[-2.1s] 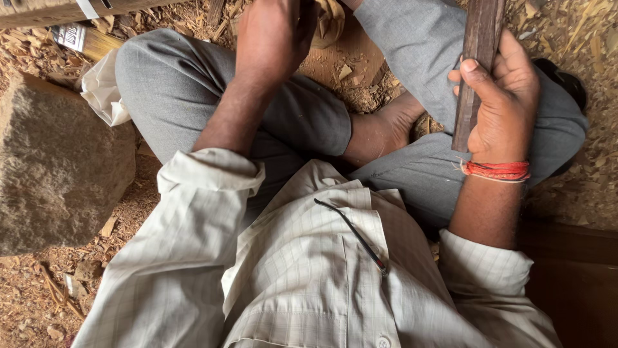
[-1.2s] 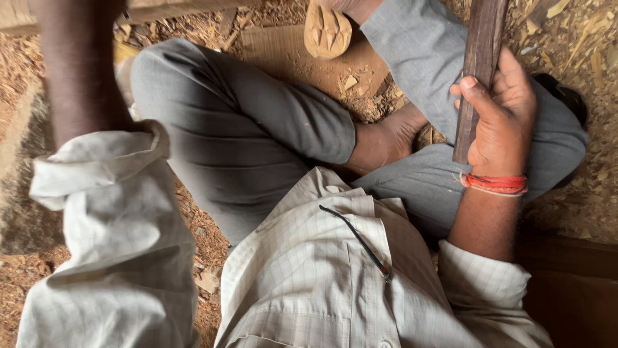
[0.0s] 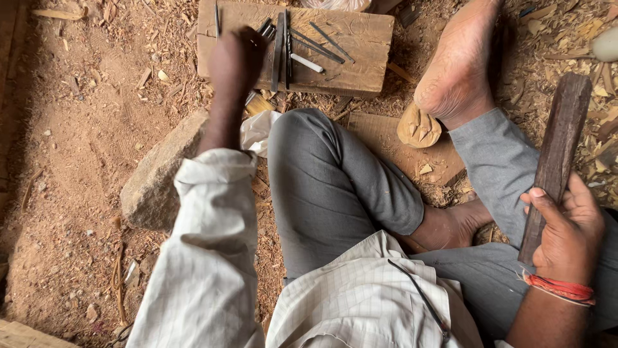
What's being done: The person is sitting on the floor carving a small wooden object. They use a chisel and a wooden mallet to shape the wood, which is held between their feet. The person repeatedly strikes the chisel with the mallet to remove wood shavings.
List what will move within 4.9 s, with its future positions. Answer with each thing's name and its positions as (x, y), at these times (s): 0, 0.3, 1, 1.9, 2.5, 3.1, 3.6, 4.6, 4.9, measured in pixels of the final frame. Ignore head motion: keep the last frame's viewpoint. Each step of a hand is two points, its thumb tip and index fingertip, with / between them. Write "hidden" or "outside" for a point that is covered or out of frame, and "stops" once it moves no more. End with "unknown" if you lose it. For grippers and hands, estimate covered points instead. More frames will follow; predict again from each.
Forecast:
dark wooden mallet stick: (554, 166) (549, 167) (549, 156) (566, 135) (587, 115) (584, 124) (562, 118) (508, 103) (512, 108)
wide flat steel chisel: (277, 51) (276, 36) (371, 74) (476, 129) (460, 116) (457, 110) (456, 112) (452, 108) (449, 109)
left hand: (254, 34)/(254, 42) (266, 47)/(256, 48) (371, 76)/(379, 82) (503, 133)/(500, 128) (484, 117)/(482, 109) (474, 103)/(475, 102) (475, 106)/(475, 103) (463, 97)/(467, 96) (462, 97)/(466, 97)
right hand: (533, 189)/(549, 170) (528, 190)/(547, 169) (527, 184)/(550, 157) (544, 174)/(565, 141) (506, 179)/(532, 168) (495, 183)/(530, 167) (490, 185)/(529, 166) (473, 172)/(530, 131) (476, 173)/(542, 132)

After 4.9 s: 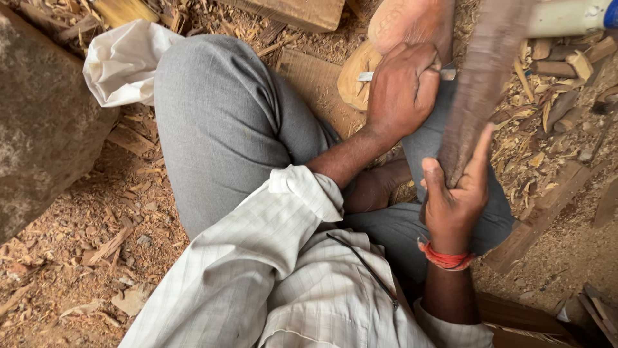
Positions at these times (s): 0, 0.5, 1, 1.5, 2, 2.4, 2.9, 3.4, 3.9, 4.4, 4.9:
dark wooden mallet stick: (478, 97) (468, 111) (467, 111) (494, 129) (504, 122) (446, 100) (514, 117) (476, 135) (430, 178) (359, 155) (350, 179)
wide flat steel chisel: (406, 75) (403, 91) (402, 92) (411, 107) (397, 92) (386, 75) (426, 91) (400, 123) (390, 98) (377, 88) (383, 98)
left hand: (432, 69)/(433, 68) (431, 96)/(430, 89) (427, 98)/(428, 86) (437, 120)/(435, 113) (426, 97)/(429, 86) (417, 72)/(418, 73) (461, 115)/(458, 102) (386, 139)/(413, 107) (389, 135)/(401, 123) (373, 131)/(389, 115) (382, 131)/(387, 122)
right hand: (427, 159)/(493, 128) (418, 167)/(469, 145) (408, 167)/(452, 149) (420, 179)/(466, 159) (423, 178)/(474, 157) (412, 169)/(467, 140) (447, 176)/(499, 154) (430, 186)/(470, 159) (395, 208)/(434, 193) (377, 188)/(402, 171) (369, 186)/(399, 171)

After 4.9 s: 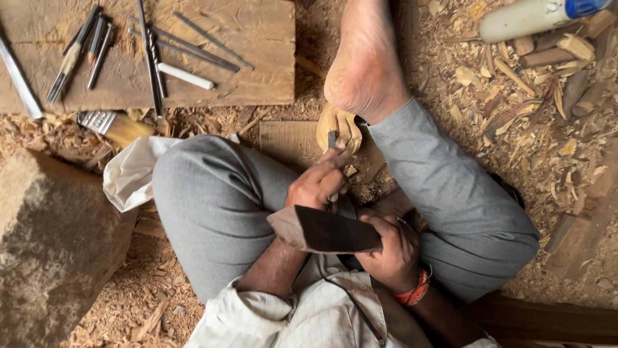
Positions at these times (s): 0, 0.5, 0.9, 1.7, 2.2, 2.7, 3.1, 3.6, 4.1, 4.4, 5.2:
dark wooden mallet stick: (330, 232) (307, 217) (313, 177) (280, 188) (300, 168) (307, 229) (343, 203) (356, 187) (339, 206) (351, 189) (324, 220)
wide flat steel chisel: (333, 159) (327, 160) (327, 136) (318, 156) (306, 147) (298, 150) (302, 141) (299, 139) (296, 136) (296, 130) (296, 142)
left hand: (341, 187)/(343, 179) (333, 177)/(329, 177) (328, 168)/(336, 151) (324, 164)/(318, 175) (313, 150)/(317, 142) (306, 151)/(314, 157) (309, 153)/(312, 140) (302, 139)/(306, 124) (308, 145)/(314, 138) (300, 142)/(311, 126) (312, 141)/(311, 150)
right hand: (352, 233)/(372, 216) (339, 235)/(359, 205) (326, 231)/(354, 191) (332, 236)/(315, 210) (322, 233)/(328, 193) (336, 283)/(358, 258) (346, 254)/(363, 220) (349, 245)/(374, 209) (348, 264)/(363, 232) (347, 252)/(367, 221) (346, 273)/(360, 244)

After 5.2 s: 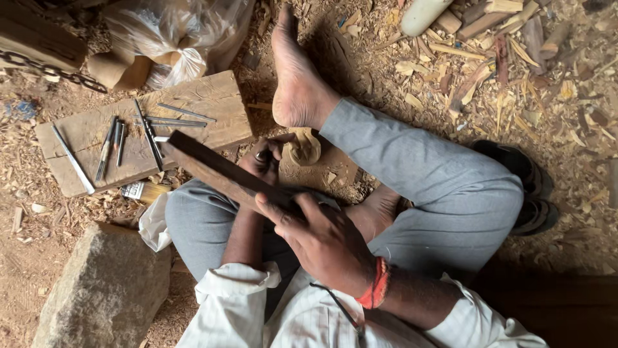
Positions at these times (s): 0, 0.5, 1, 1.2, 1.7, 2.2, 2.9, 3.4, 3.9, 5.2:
dark wooden mallet stick: (232, 180) (257, 157) (264, 146) (250, 162) (269, 146) (446, 149) (424, 147) (429, 130) (378, 105) (418, 115)
wide flat steel chisel: (264, 155) (277, 148) (273, 150) (272, 151) (284, 141) (298, 129) (321, 124) (328, 118) (327, 114) (324, 111)
left hand: (279, 152)/(276, 157) (282, 151)/(289, 147) (285, 156)/(284, 146) (286, 153)/(284, 149) (283, 151)/(280, 144) (303, 129)/(301, 123) (318, 121)/(324, 115) (322, 122)/(326, 121) (321, 123)/(322, 118) (318, 122)/(316, 107)
right hand: (280, 228)/(260, 191) (285, 204)/(266, 168) (291, 198)/(278, 163) (291, 211)/(279, 177) (305, 198)/(307, 159) (420, 177)/(457, 139) (405, 174)/(434, 137) (411, 181)/(425, 129) (388, 153)/(398, 91) (393, 142)/(422, 88)

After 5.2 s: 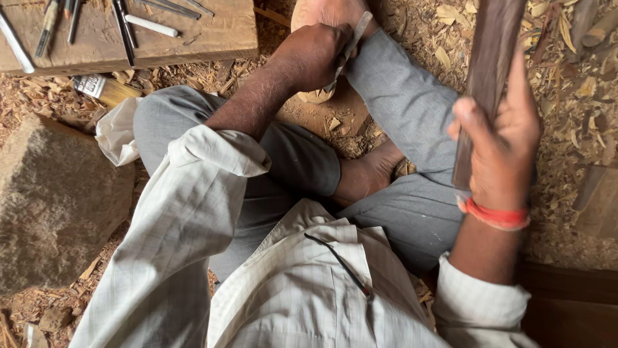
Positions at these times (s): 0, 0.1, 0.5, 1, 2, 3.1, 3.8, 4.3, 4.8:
dark wooden mallet stick: (488, 77) (467, 62) (402, 54) (431, 67) (459, 105) (460, 103) (454, 104) (454, 100) (451, 92)
wide flat steel chisel: (349, 50) (349, 49) (348, 56) (351, 52) (215, 8) (217, 32) stops
thin dark steel chisel: (199, 6) (199, 6) (199, 6) (199, 6) (199, 6) hidden (294, 42) (281, 40) (316, 44)
left hand: (342, 62)/(342, 43) (342, 63)/(342, 45) (340, 69)/(346, 47) (338, 73)/(344, 59) (219, 13)/(215, 4) outside (312, 51)/(305, 59) (290, 51)/(297, 46) (314, 55)/(317, 51)
right hand: (448, 104)/(501, 45) (430, 103)/(475, 42) (413, 107)/(448, 40) (415, 118)/(452, 65) (448, 121)/(456, 95) (448, 122)/(464, 84) (441, 121)/(451, 93) (437, 118)/(451, 86) (427, 121)/(459, 77)

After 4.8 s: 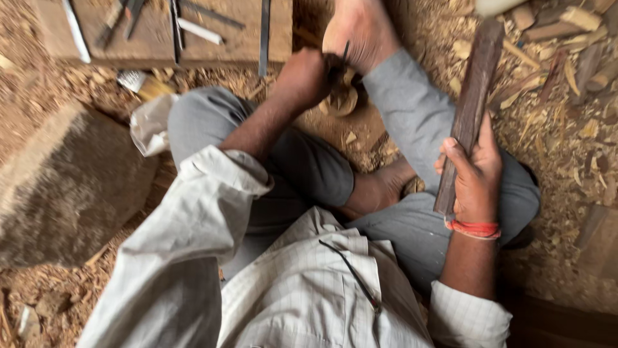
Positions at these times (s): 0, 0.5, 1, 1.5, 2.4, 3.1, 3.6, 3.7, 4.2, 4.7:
dark wooden mallet stick: (469, 116) (419, 48) (388, 51) (424, 47) (455, 98) (454, 100) (448, 104) stops
thin dark steel chisel: (343, 60) (347, 51) (349, 54) (349, 48) (242, 12) (254, 30) stops
left hand: (341, 69)/(344, 66) (342, 67)/(338, 67) (340, 65)/(340, 58) (341, 68)/(336, 64) (237, 18)/(234, 16) outside (207, 10)/(203, 15) (200, 8)/(198, 15) outside (212, 20)/(194, 24)
right hand: (444, 140)/(476, 103) (412, 89)/(434, 28) (405, 87)/(415, 30) (412, 77)/(412, 22) (446, 120)/(445, 108) (450, 120)/(445, 104) (444, 122)/(440, 107) stops

